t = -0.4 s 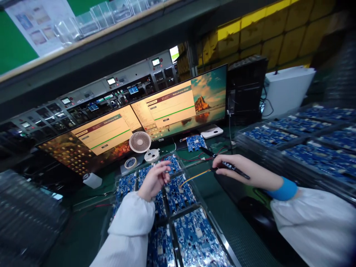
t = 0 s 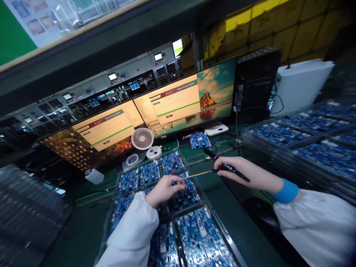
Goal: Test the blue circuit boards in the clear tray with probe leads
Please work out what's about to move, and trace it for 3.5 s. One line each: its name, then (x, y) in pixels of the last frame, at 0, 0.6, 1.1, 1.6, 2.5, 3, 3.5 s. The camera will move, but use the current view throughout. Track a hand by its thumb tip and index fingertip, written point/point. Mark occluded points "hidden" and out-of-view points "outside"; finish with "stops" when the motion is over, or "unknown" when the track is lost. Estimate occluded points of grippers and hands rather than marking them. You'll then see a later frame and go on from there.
black marker pen: (234, 171) (225, 173) (231, 165) (229, 167) stops
black probe lead with yellow end: (202, 174) (198, 177) (190, 162) (189, 156) stops
white and green test lead: (177, 145) (177, 145) (177, 145) (177, 145) (176, 147) (172, 147) (172, 139)
left hand: (185, 185)/(186, 187) (178, 179)/(180, 183) (172, 161)/(173, 161) (173, 160)/(174, 159) (152, 167)/(154, 167) (157, 153)/(159, 153) (161, 158)/(163, 155)
right hand: (218, 172)/(217, 172) (218, 175)/(219, 177) (232, 169)/(229, 170) (229, 171)/(225, 170) stops

